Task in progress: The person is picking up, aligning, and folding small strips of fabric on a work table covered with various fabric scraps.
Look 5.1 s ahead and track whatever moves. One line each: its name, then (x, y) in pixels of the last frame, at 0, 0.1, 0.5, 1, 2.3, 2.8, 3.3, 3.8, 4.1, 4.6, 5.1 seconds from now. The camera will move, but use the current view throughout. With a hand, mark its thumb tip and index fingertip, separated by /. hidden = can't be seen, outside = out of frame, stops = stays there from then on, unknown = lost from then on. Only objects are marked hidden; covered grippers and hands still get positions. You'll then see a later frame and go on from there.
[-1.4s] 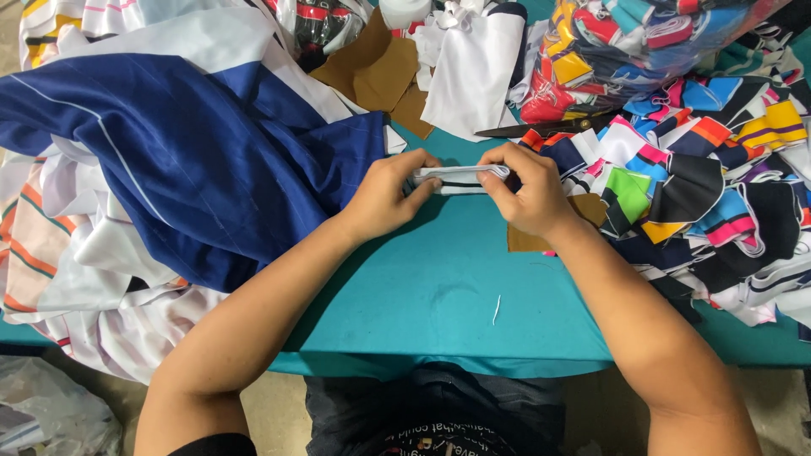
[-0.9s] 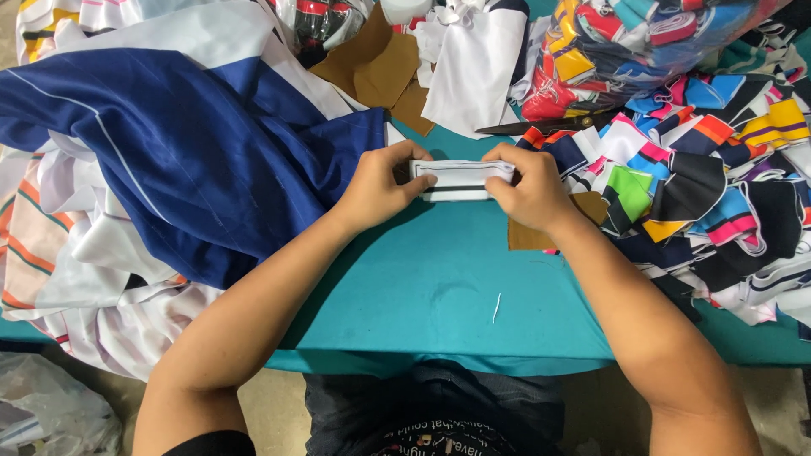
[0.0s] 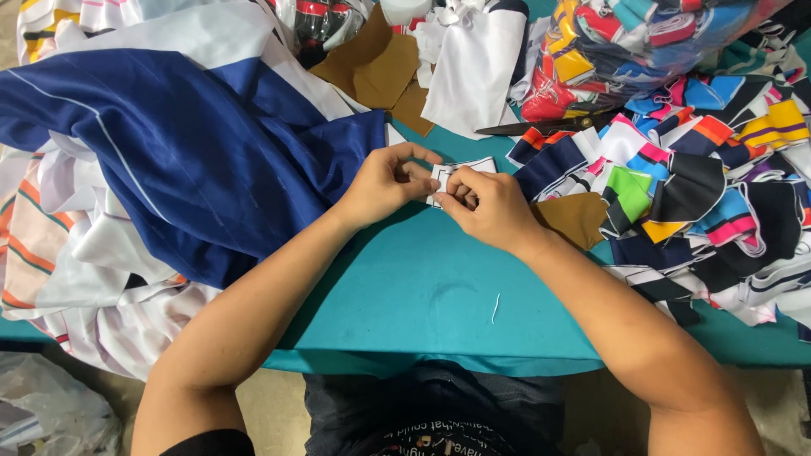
white fabric strip with black stripe: (456, 179) (457, 179) (454, 181) (453, 180) (450, 183) (446, 185) (445, 188) (446, 182) (461, 187) (461, 194) (462, 199)
left hand: (436, 186)/(442, 165) (436, 186)/(439, 167) (439, 186)/(438, 173) (436, 186)/(436, 176) (444, 193)/(443, 186) (438, 184)/(441, 181) (435, 185)/(437, 175) (443, 190)/(442, 170) (442, 190)/(446, 182) (446, 189)/(453, 176) (447, 191)/(454, 181)
right hand: (439, 194)/(451, 197) (441, 192)/(452, 195) (444, 194)/(447, 184) (441, 194)/(454, 196) (452, 189)/(444, 196) (456, 184)/(446, 185) (456, 192)/(446, 177) (446, 195)/(446, 176) (457, 195)/(447, 152) (448, 194)/(456, 188) (448, 196)/(453, 196)

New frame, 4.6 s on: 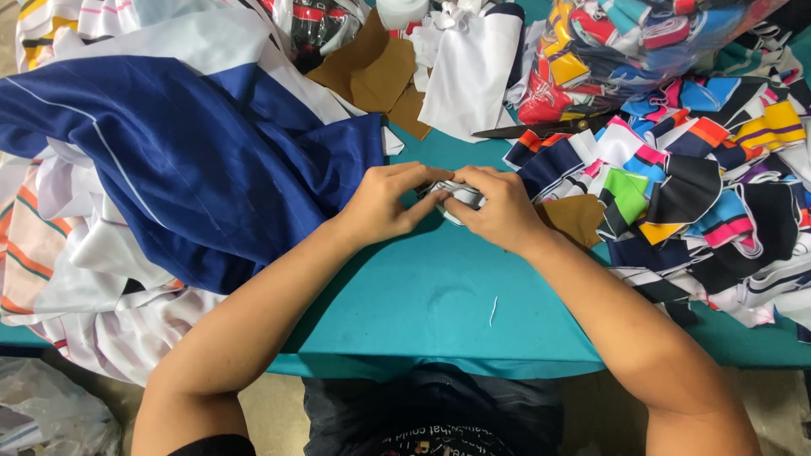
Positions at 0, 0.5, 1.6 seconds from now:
right hand: (445, 196)/(453, 190) (446, 198)/(450, 198) (458, 186)/(458, 184)

